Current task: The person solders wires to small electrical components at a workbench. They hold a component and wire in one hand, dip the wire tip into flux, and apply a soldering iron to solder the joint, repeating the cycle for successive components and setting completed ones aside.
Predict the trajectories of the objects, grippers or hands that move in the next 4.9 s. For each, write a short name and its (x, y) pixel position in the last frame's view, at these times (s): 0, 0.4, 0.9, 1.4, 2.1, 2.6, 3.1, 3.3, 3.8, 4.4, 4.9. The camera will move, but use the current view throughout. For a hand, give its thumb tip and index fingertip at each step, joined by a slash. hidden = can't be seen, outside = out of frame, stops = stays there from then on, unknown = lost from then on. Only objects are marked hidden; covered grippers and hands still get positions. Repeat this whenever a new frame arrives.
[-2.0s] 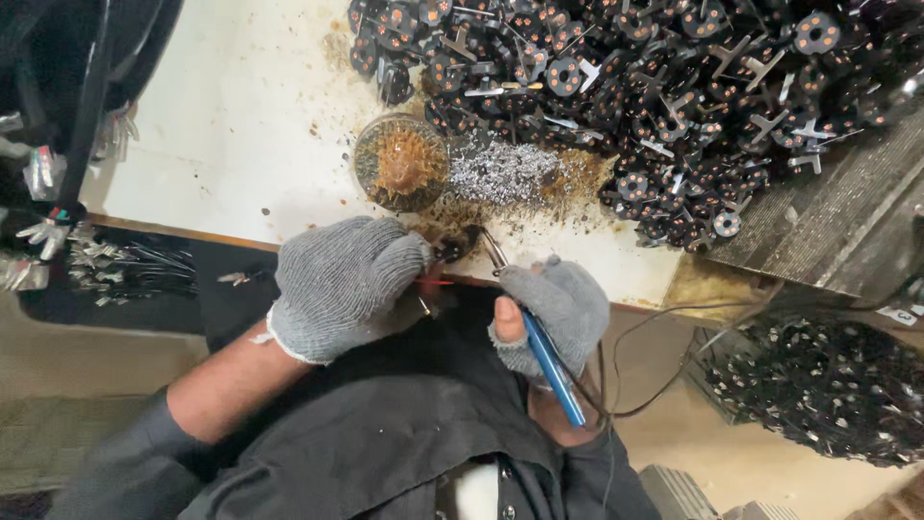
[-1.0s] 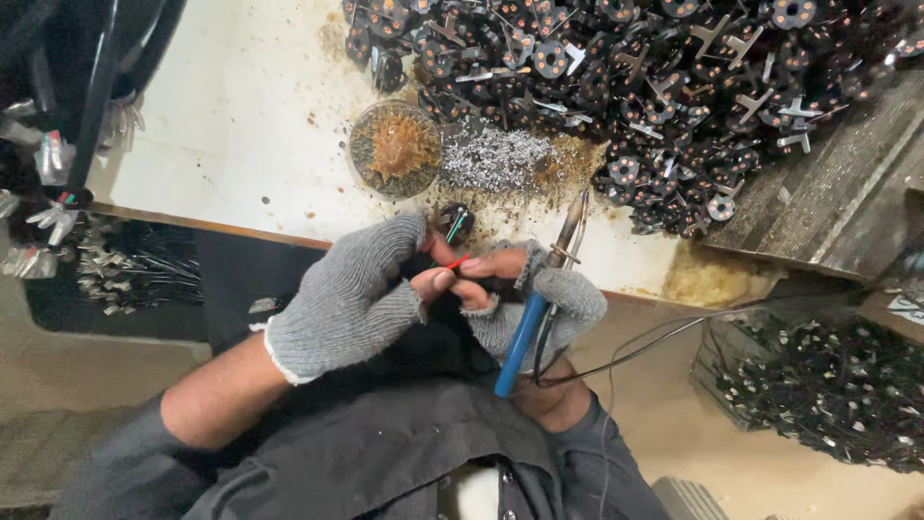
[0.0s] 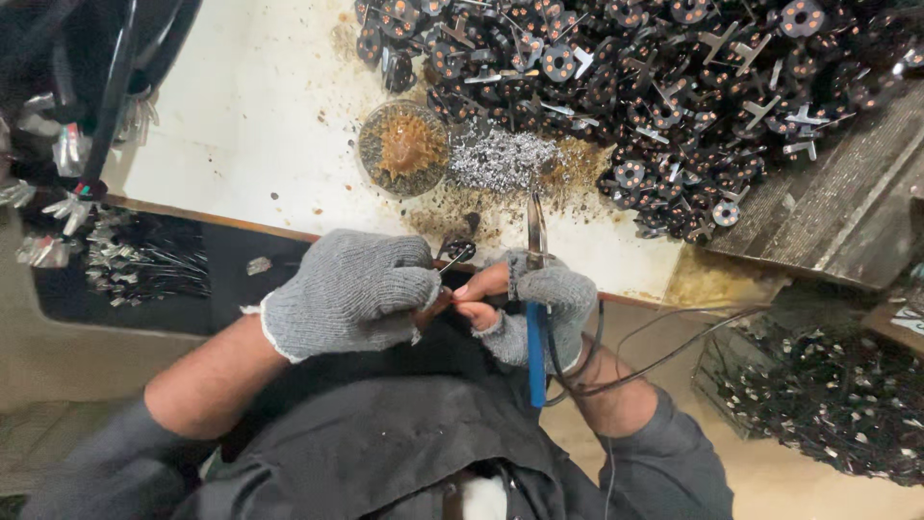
blue-handled soldering iron: (536, 303) (543, 297) (537, 288) (563, 306) (562, 262) (562, 263) (563, 262) (560, 265) (558, 266) (526, 299) (515, 269)
black cable with red and green wires: (439, 285) (439, 282) (434, 282) (377, 288) (319, 123) (311, 124) (313, 126) (311, 131) (358, 276) (437, 277) (432, 236)
round black switch component: (458, 247) (454, 240) (454, 230) (359, 218) (328, 48) (318, 42) (321, 46) (326, 55) (368, 191) (460, 284) (448, 229)
left hand: (432, 316)/(412, 305) (439, 307)/(423, 290) (438, 304)/(434, 279) (400, 287)/(378, 292) (367, 137)/(340, 129) (364, 127)/(336, 135) (361, 136)/(338, 131) (364, 139)/(336, 141) (361, 281)/(343, 270) (436, 315)/(418, 297) (434, 261)/(419, 250)
right hand: (462, 303)/(467, 296) (466, 294)/(472, 288) (447, 310)/(474, 269) (480, 284)/(560, 267) (492, 234)/(569, 231) (489, 239)/(553, 232) (491, 238)/(563, 235) (491, 240)/(560, 235) (484, 246)/(535, 238) (460, 285)/(465, 266) (452, 251)/(473, 230)

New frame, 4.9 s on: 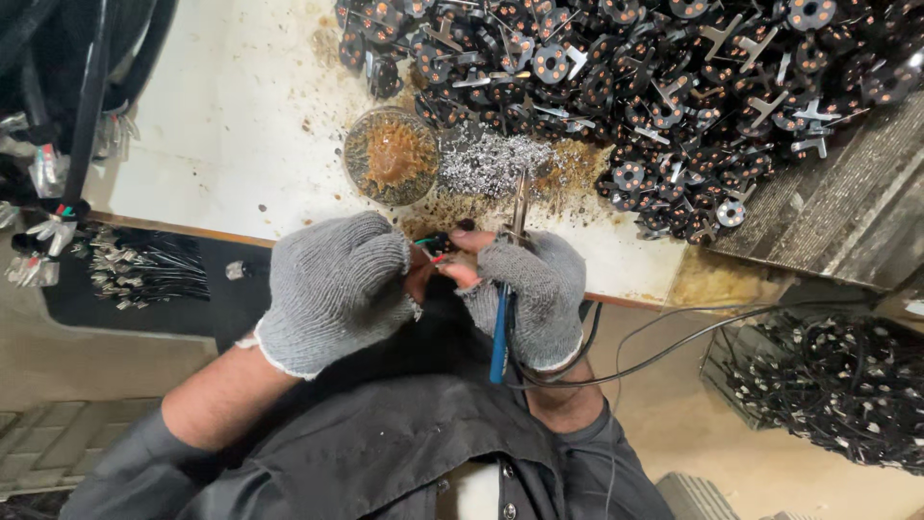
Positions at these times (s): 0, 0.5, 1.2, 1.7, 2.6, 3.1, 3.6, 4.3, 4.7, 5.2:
blue-handled soldering iron: (508, 286) (506, 283) (503, 289) (511, 327) (489, 330) (498, 327) (496, 330) (496, 328) (492, 327) (520, 299)
round black switch component: (437, 246) (432, 241) (434, 242) (431, 237) stops
left hand: (424, 278)/(407, 269) (430, 265)/(411, 259) (424, 271)/(403, 267) (428, 258)/(401, 259) (416, 255)/(394, 252) (416, 256)/(397, 253) (415, 259)/(393, 255) (416, 254)/(392, 253) (417, 251)/(393, 253) (413, 258)/(396, 254)
right hand: (442, 268)/(463, 246) (439, 266)/(463, 243) (439, 273)/(460, 247) (469, 350)/(484, 281) (455, 324)/(463, 290) (468, 321)/(474, 292) (466, 325)/(473, 296) (461, 326)/(466, 296) (455, 325)/(466, 296) (474, 307)/(486, 268)

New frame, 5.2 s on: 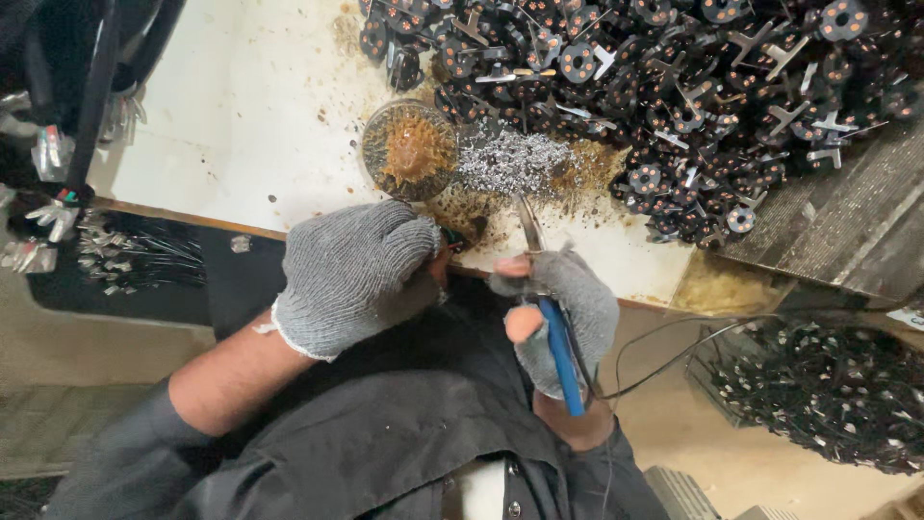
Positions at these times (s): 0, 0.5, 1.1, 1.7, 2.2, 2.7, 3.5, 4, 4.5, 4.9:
blue-handled soldering iron: (549, 306) (550, 288) (555, 278) (599, 298) (596, 308) (596, 303) (580, 324) (576, 307) (579, 308) (572, 306)
black cable with red and green wires: (442, 243) (443, 248) (445, 256) (407, 283) hidden hidden hidden hidden hidden hidden
round black switch component: (452, 238) (453, 244) (456, 243) (481, 254) hidden hidden hidden hidden hidden hidden
left hand: (439, 262)/(423, 257) (440, 267)/(422, 261) (437, 266)/(420, 262) (367, 305)/(365, 275) (610, 415)/(665, 416) outside (105, 219)/(70, 205) (156, 207)/(144, 204) outside outside
right hand: (506, 314)/(512, 274) (492, 277)/(523, 249) (484, 269)/(541, 251) (525, 262)/(604, 262) (517, 273)/(563, 253) (510, 285)/(558, 263) (516, 309)/(523, 291) (505, 295)/(554, 273) (513, 291)/(570, 268) (512, 294)/(515, 294)

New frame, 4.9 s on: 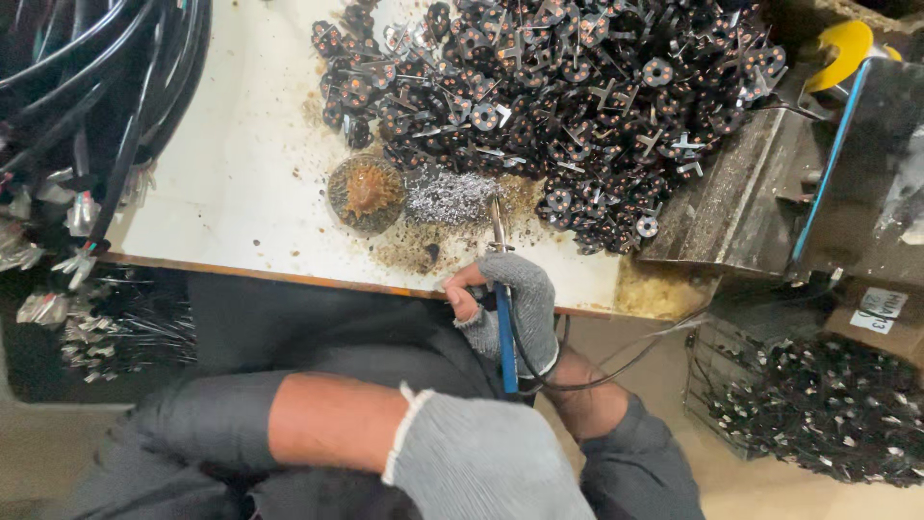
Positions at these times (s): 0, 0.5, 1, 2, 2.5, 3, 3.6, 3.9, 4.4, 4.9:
blue-handled soldering iron: (502, 293) (621, 226) (572, 281) (509, 288) (504, 306) (508, 251) (480, 273) (475, 274) (472, 275) (553, 287)
round black switch component: hidden (558, 197) (516, 245) (435, 294) (431, 299) (417, 295) (426, 272) (426, 250) (420, 254) (417, 255)
black cable with red and green wires: (131, 137) (131, 137) (131, 137) (131, 137) (131, 137) (131, 137) (131, 137) (131, 137) (118, 114) (416, 302)
left hand: outside (428, 340)/(429, 318) (433, 314)/(438, 281) (419, 297)/(410, 278) (409, 301)/(420, 274) (401, 300)/(401, 286) (394, 286)/(424, 244) (255, 220)/(236, 241) (126, 141)/(108, 126) (375, 338)/(375, 316)
right hand: (453, 287)/(457, 290) (560, 201)/(633, 182) (498, 248)/(553, 213) (435, 286)/(449, 274) (448, 298)/(448, 289) (461, 246)/(503, 229) (425, 272)/(448, 245) (423, 262)/(440, 243) (422, 263)/(440, 248) (475, 286)/(514, 265)

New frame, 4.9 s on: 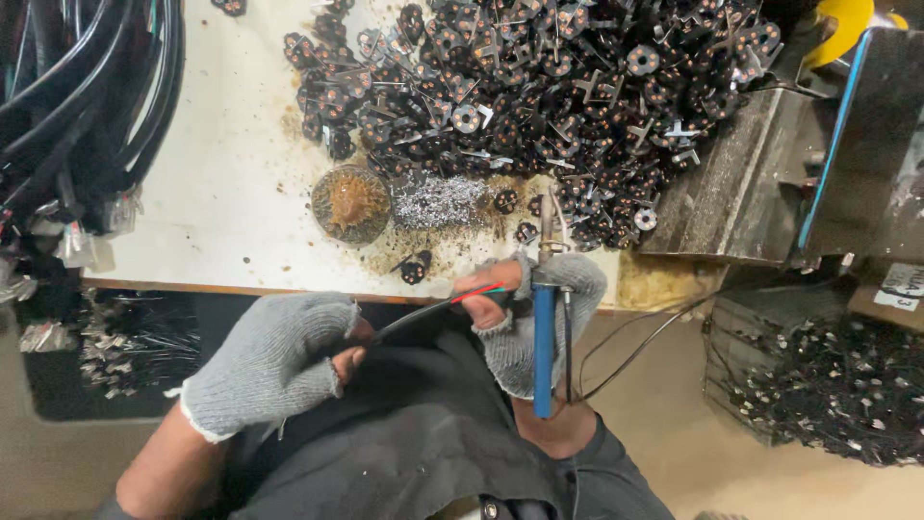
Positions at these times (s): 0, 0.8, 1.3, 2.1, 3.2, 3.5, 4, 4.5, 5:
blue-handled soldering iron: (546, 299) (504, 284) (496, 293) (502, 292) (506, 293) (501, 286) (496, 301) (470, 279) (460, 281)
black cable with red and green wires: (409, 319) (372, 316) (390, 310) (402, 305) (388, 305) (375, 309) (372, 333) (245, 202) (262, 197)
left hand: (369, 359)/(369, 335) (480, 480)/(484, 457) (392, 327)/(398, 300) (409, 306)/(391, 311) (408, 302)/(396, 293) (404, 316)/(390, 299) (393, 340)/(379, 322) (305, 203)/(290, 208) (315, 200)/(291, 199)
right hand: (465, 303)/(505, 277) (433, 298)/(440, 292) (422, 310)/(438, 299) (426, 312)/(441, 295) (498, 375)/(513, 358) (440, 318)/(465, 285) (421, 308)/(441, 291) (414, 259)/(439, 253) (399, 273)/(435, 264)

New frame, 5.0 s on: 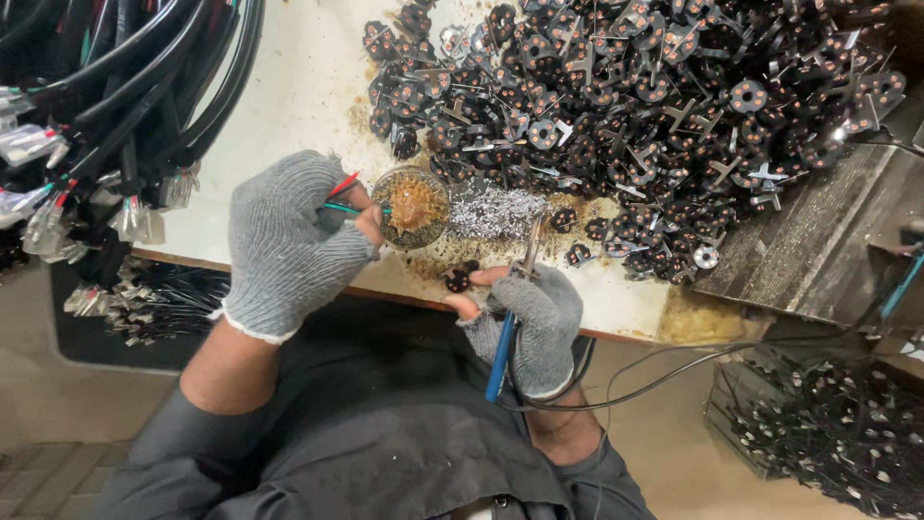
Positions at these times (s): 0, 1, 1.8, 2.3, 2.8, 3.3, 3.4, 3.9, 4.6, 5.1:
blue-handled soldering iron: (511, 316) (523, 356) (508, 377) (497, 376) (513, 372) (506, 376) (498, 373) (496, 375) (514, 371) (516, 312)
round black switch component: (458, 279) (446, 294) stops
black cable with red and green wires: (322, 207) (410, 324) stops
left hand: (377, 219)/(353, 214) (435, 328)/(415, 310) (435, 317)/(416, 308) (434, 317)/(418, 306) (435, 313)/(414, 307) (437, 316)/(419, 306) (438, 316)/(418, 304) (436, 316)/(420, 300) stops
right hand: (449, 298)/(487, 295) (486, 381)/(507, 319) (467, 368)/(474, 339) (468, 360)/(470, 340) (485, 365)/(490, 340) (478, 366)/(479, 345) (471, 371)/(475, 346) (468, 367)/(469, 345) (483, 362)/(489, 341) (461, 316)/(469, 290)

